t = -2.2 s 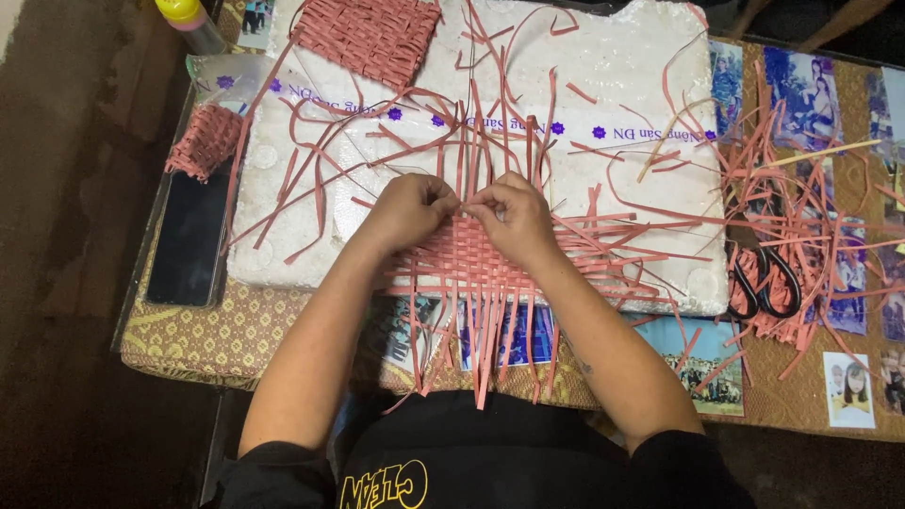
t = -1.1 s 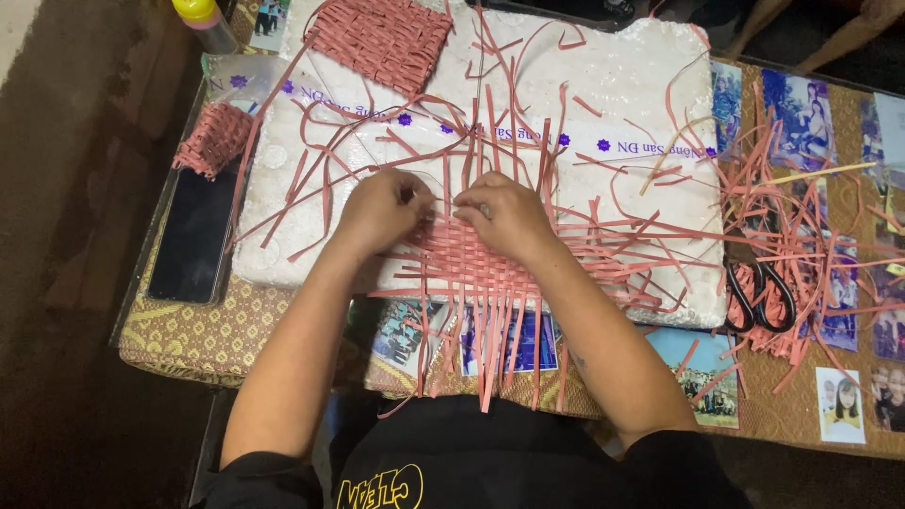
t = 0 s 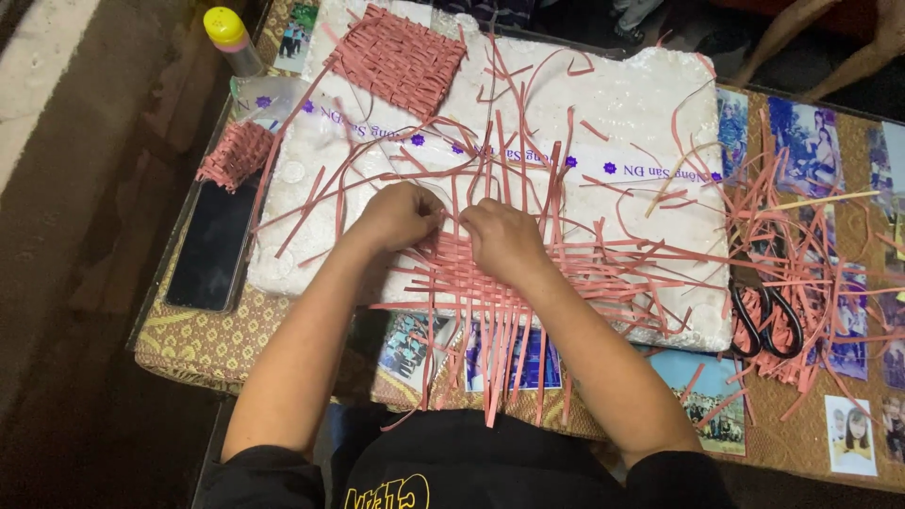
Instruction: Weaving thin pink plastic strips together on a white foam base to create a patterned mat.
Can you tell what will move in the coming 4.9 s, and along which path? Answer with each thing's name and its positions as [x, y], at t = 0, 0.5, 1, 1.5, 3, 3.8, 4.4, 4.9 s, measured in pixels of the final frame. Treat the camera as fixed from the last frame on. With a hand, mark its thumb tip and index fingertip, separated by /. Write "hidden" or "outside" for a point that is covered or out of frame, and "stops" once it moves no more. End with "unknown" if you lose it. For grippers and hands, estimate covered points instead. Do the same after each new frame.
partly woven pink mat with loose strip ends: [479, 270] [481, 271] [483, 274] [482, 276] [486, 277] [520, 272] [530, 271] [537, 271]
left hand: [439, 221]/[442, 222] [434, 229]/[449, 215] [438, 235]/[448, 218] [446, 238]/[450, 236] [426, 230]/[423, 235] [488, 255]/[485, 215] [533, 252]/[495, 207] [522, 258]/[519, 217]
right hand: [467, 223]/[465, 225] [470, 225]/[465, 227] [474, 230]/[466, 230] [472, 230]/[466, 231] [444, 247]/[444, 209] [558, 220]/[561, 206] [570, 221]/[559, 219] [571, 229]/[559, 230]

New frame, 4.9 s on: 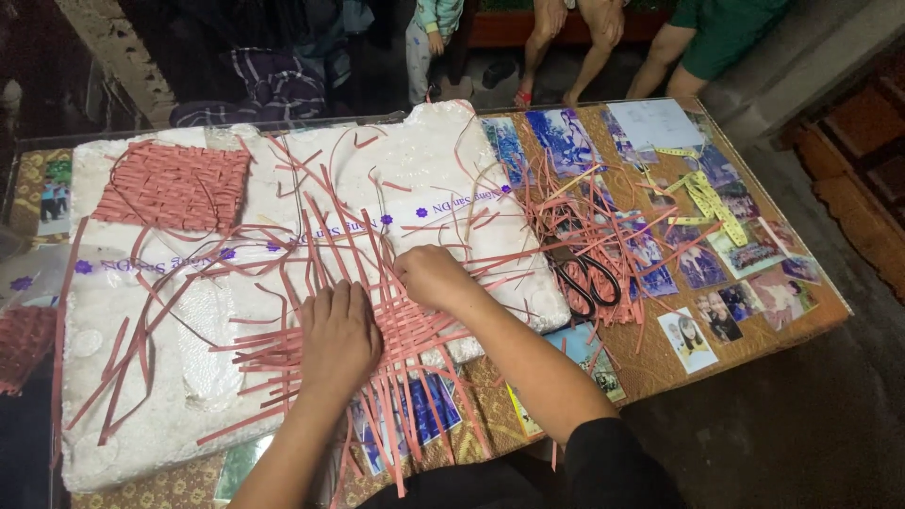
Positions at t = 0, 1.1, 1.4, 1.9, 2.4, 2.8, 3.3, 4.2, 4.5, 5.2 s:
partly woven pink mat with loose strip ends: [393, 328] [394, 329] [396, 328] [392, 335] [390, 333] [388, 336] [387, 335] [376, 335] [369, 341] [365, 338]
left hand: [374, 323]/[356, 287] [383, 317]/[363, 304] [384, 318]/[362, 315] [383, 319]/[363, 312] [385, 323]/[365, 313] [382, 323]/[363, 316] [382, 321]/[363, 320] [369, 324]/[366, 320] [329, 310]/[330, 296] [336, 330]/[336, 326]
right hand: [406, 278]/[399, 283] [409, 283]/[407, 287] [412, 290]/[411, 292] [412, 292]/[411, 294] [415, 291]/[412, 295] [397, 304]/[385, 299] [397, 311]/[384, 304] [374, 309]/[356, 303] [365, 316]/[353, 309] [361, 319]/[349, 315]

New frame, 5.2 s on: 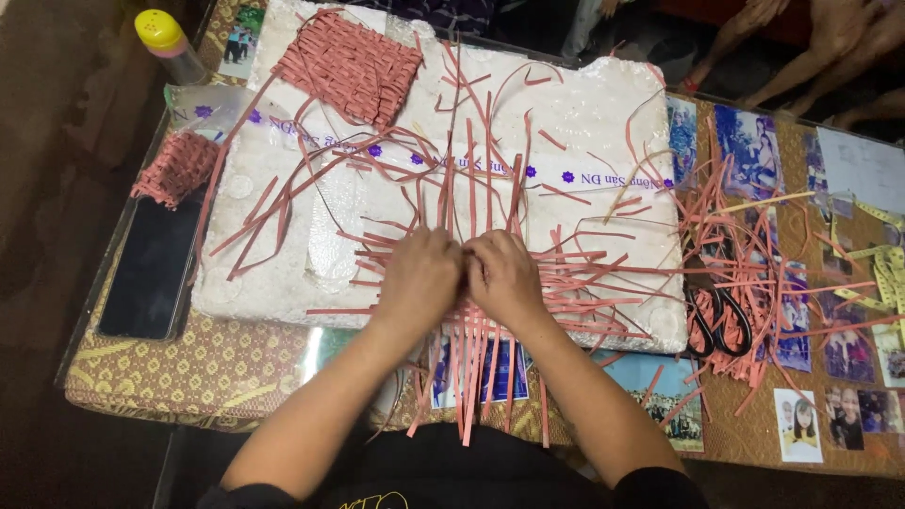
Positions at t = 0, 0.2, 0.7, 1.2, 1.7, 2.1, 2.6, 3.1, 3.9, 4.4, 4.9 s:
partly woven pink mat with loose strip ends: [474, 281] [466, 283] [462, 285] [465, 286] [448, 285] [460, 287] [453, 286] [456, 287] [459, 284] [455, 284] [451, 282]
left hand: [453, 263]/[453, 259] [447, 260]/[447, 254] [448, 267]/[446, 261] [453, 281]/[457, 267] [400, 243]/[402, 237] [420, 256]/[424, 255] [406, 253]/[414, 240] [402, 324]/[393, 310] [411, 286]/[417, 272] [360, 249]/[364, 239] [370, 231]/[372, 225]
right hand: [475, 261]/[465, 252] [475, 260]/[461, 251] [477, 259]/[462, 253] [464, 255]/[452, 243] [457, 256]/[441, 252] [461, 260]/[446, 254] [458, 266]/[448, 258] [432, 277]/[443, 255] [434, 276]/[443, 251] [437, 284]/[443, 250] [440, 282]/[445, 251]

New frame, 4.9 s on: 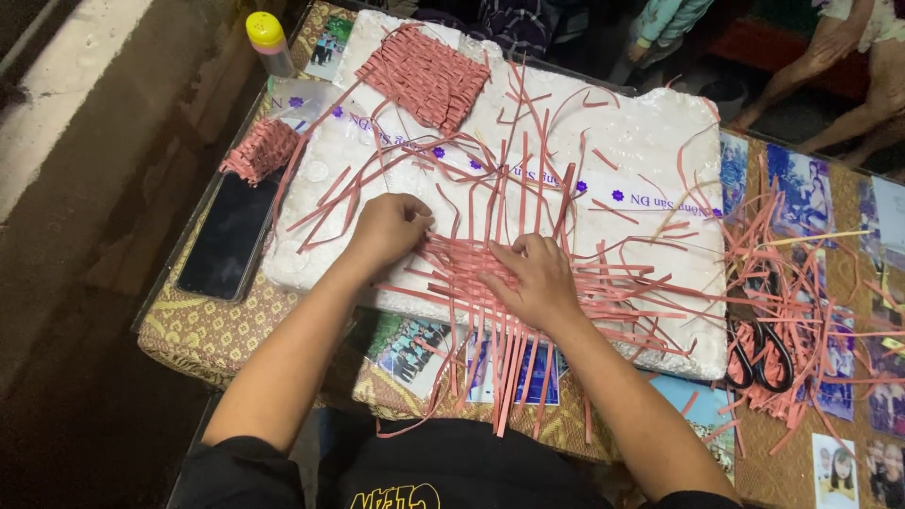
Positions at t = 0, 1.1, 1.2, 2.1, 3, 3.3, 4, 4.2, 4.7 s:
partly woven pink mat with loose strip ends: [495, 279] [504, 278] [502, 284] [514, 287] [519, 287] [514, 285] [516, 286] [519, 293] [506, 284]
left hand: [427, 222]/[428, 217] [413, 220]/[411, 204] [473, 271]/[467, 245] [490, 272]/[497, 252] [494, 272]/[499, 258] [493, 271]/[498, 257] [491, 270]/[499, 255] [492, 281]/[492, 265] [518, 301]/[496, 266]
right hand: [485, 277]/[492, 249] [485, 277]/[505, 244] [485, 276]/[503, 246] [519, 267]/[523, 252] [537, 276]/[547, 254] [529, 276]/[542, 259] [526, 270]/[534, 261] [479, 230]/[479, 228] [433, 230]/[442, 235]

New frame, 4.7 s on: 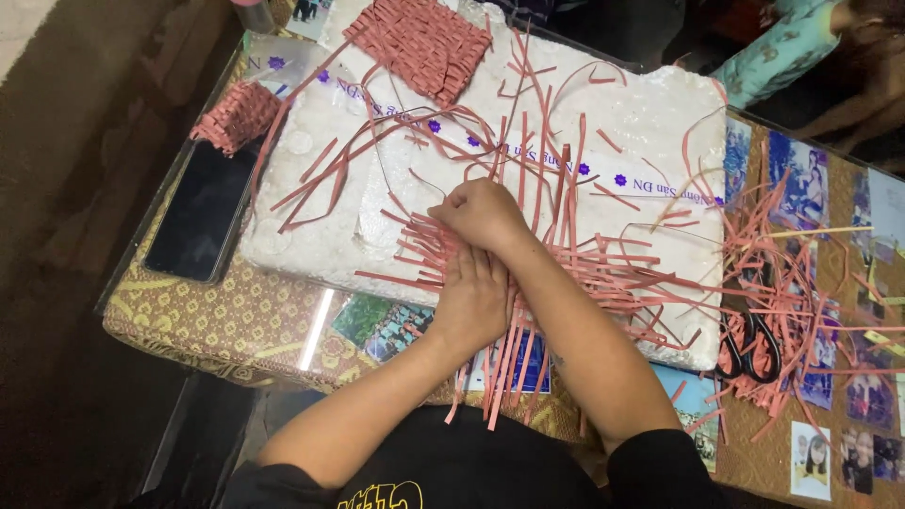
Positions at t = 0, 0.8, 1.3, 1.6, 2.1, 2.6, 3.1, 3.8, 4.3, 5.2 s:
partly woven pink mat with loose strip ends: [506, 271] [507, 272] [510, 268] [504, 268] [504, 252] [514, 241] [516, 240] [520, 242] [522, 250] [525, 241]
left hand: [518, 288]/[495, 252] [520, 282]/[495, 246] [521, 281]/[496, 245] [487, 339]/[487, 328] [497, 344]/[498, 346] [449, 264]/[440, 253] [467, 268]/[458, 254] [469, 274]/[465, 267] [486, 293]/[484, 295] [474, 269]/[473, 267]
right hand: [432, 212]/[441, 218] [463, 214]/[468, 210] [461, 222]/[461, 214] [460, 218]/[464, 220] [477, 207]/[473, 199] [485, 193]/[483, 187] [488, 191]/[492, 191] stops

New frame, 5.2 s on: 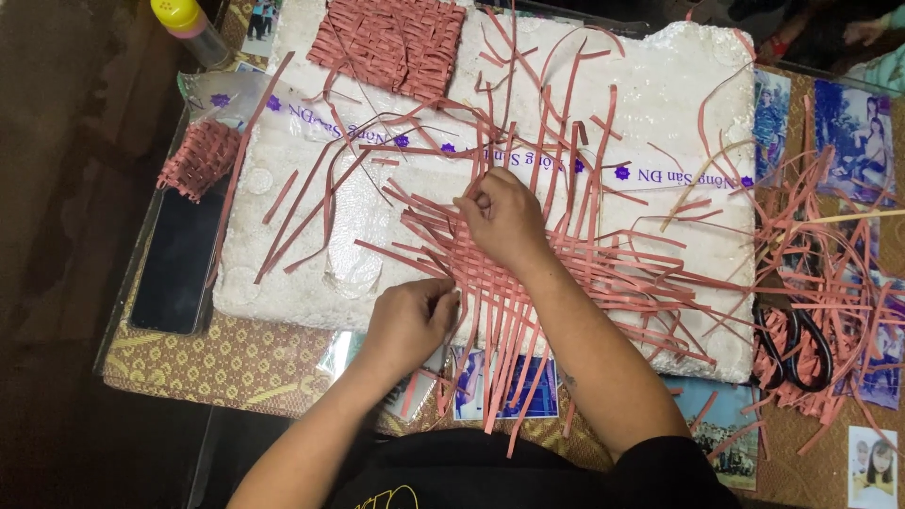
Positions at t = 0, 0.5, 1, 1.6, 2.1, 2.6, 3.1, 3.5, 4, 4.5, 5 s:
left hand: [454, 300]/[456, 293] [447, 317]/[439, 285] [457, 315]/[453, 285] [489, 323]/[451, 286] [491, 318]/[455, 285] [493, 318]/[456, 284] [494, 318]/[458, 285] [493, 318]/[459, 284] [491, 314]/[457, 282] [473, 293]/[474, 274] [463, 266]/[456, 245]
right hand: [460, 205]/[473, 207] [460, 209]/[472, 210] [460, 207]/[472, 206] [486, 226]/[463, 233] [479, 228]/[460, 230] [480, 226]/[457, 232] [474, 221]/[458, 235] [482, 218]/[459, 215] [477, 218]/[462, 216] [479, 218]/[468, 214] [484, 213]/[467, 202]

